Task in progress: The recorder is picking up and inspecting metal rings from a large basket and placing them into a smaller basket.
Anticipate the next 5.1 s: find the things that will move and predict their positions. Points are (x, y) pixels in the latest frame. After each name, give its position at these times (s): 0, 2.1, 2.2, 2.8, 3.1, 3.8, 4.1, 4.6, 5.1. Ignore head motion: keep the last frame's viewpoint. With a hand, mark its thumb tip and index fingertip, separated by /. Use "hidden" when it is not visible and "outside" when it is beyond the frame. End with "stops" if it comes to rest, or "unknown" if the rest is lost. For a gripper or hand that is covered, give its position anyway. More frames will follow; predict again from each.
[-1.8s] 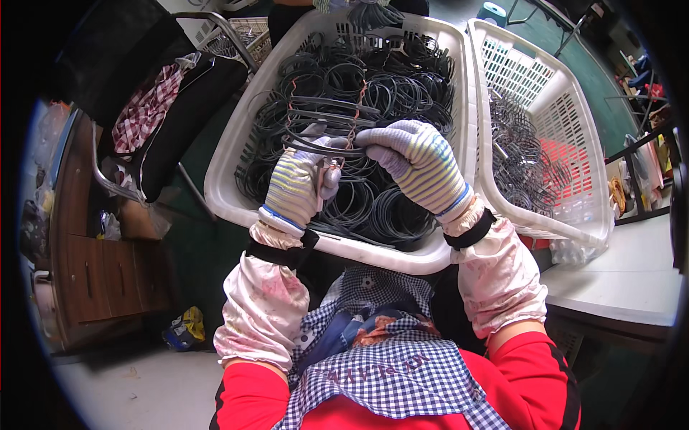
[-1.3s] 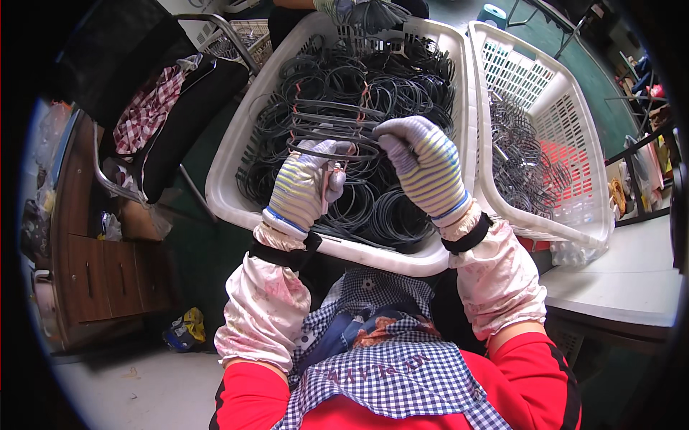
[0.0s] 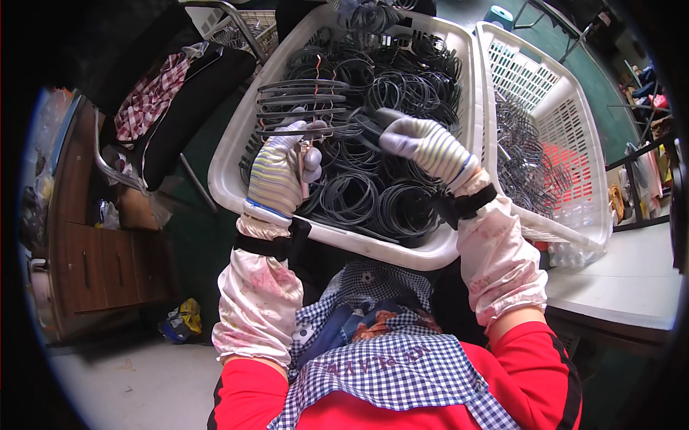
wire ring rack with handle: (305, 111) (380, 146) (379, 146) (382, 146) (384, 147) (378, 142) (373, 138) (353, 123) (353, 122)
left hand: (297, 124)/(321, 127) (354, 150)/(345, 108) (354, 149)/(345, 108) (356, 150)/(348, 110) (361, 150)/(353, 109) (349, 147)/(346, 108) (353, 143)/(345, 108) (346, 141)/(357, 137) (345, 138)/(354, 129)
right hand: (382, 145)/(379, 146) (414, 110)/(404, 106) (414, 111)/(404, 107) (415, 102)/(401, 97) (410, 110)/(394, 103) (397, 129)/(414, 117) (417, 107)/(419, 104) (403, 137)/(398, 126) (407, 133)/(404, 116)

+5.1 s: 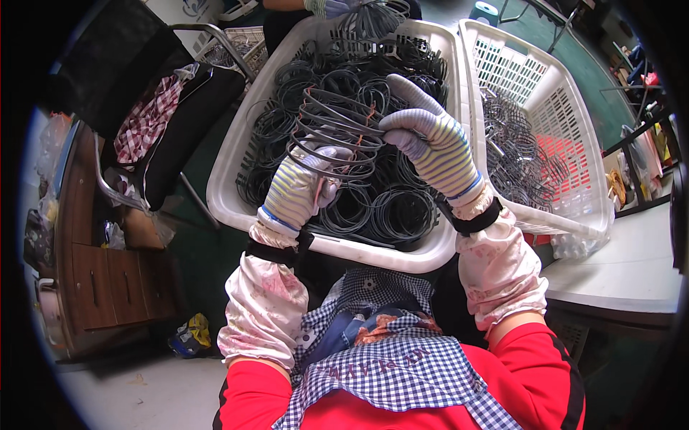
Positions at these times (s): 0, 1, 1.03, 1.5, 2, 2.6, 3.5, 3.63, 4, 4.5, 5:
wire ring rack with handle: (338, 133) (328, 119) (327, 117) (415, 68) (578, 130) (541, 164) hidden hidden hidden hidden hidden
left hand: (331, 150)/(341, 140) (316, 142)/(319, 119) (317, 141)/(318, 118) (341, 145)/(316, 116) (348, 151)/(328, 122) (355, 151)/(330, 127) (241, 146)/(240, 133) (254, 146)/(250, 133) (352, 168)/(345, 142) (389, 211)/(396, 206) (382, 203)/(389, 197)
right hand: (388, 141)/(384, 125) (329, 198)/(324, 188) (327, 197)/(323, 187) (388, 138)/(388, 139) (550, 143)/(548, 150) (525, 183)/(526, 187) (378, 175)/(384, 173) (372, 224)/(375, 214) (371, 268)/(369, 244) (355, 243)/(356, 225) (337, 220)/(341, 217)

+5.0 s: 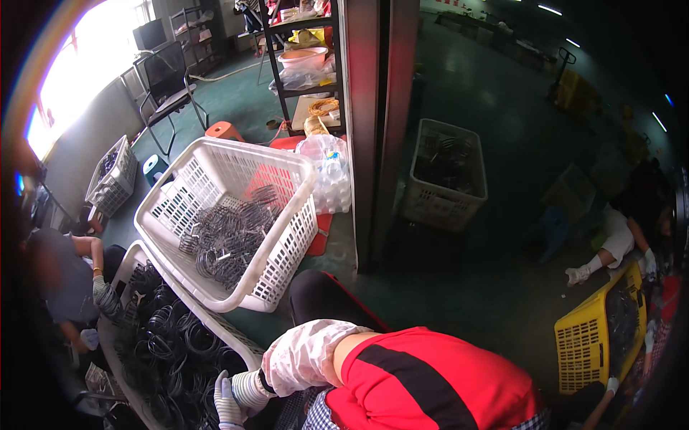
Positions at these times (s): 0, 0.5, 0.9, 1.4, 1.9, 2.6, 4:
left hand: (223, 380)/(224, 371) (222, 377)/(223, 369) (223, 388)/(221, 379) (256, 425)/(230, 405) outside/(251, 423) outside (177, 364)/(185, 345)
right hand: (242, 406)/(240, 402) (253, 411)/(239, 406) (253, 419)/(247, 414) (254, 407)/(247, 397) (241, 369)/(241, 365) (258, 367)/(253, 368) (400, 307)/(396, 300)

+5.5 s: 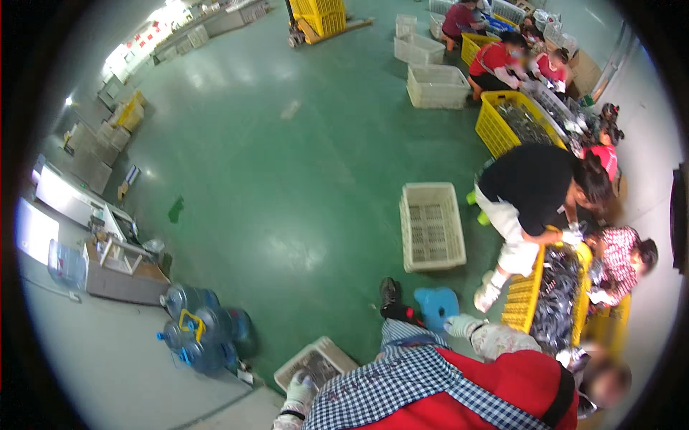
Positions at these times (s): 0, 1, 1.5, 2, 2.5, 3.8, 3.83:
left hand: (309, 376)/(306, 371) (241, 169)/(239, 173) (246, 110)/(244, 117) (237, 77)/(236, 81) (237, 76)/(235, 79) (228, 34)/(228, 36) (229, 33)/(229, 35)
right hand: (444, 327)/(446, 324) (367, 147)/(372, 152) (323, 72)/(327, 76) (327, 77)/(329, 80) (276, 42)/(279, 45) (268, 26)/(270, 28) (270, 26)/(272, 28)

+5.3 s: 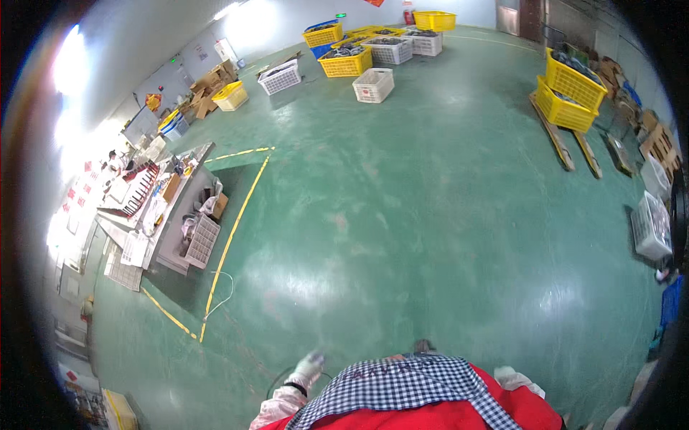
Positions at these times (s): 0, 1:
left hand: (319, 358)/(319, 355) (336, 182)/(334, 190)
right hand: (492, 376)/(494, 374) (430, 138)/(436, 141)

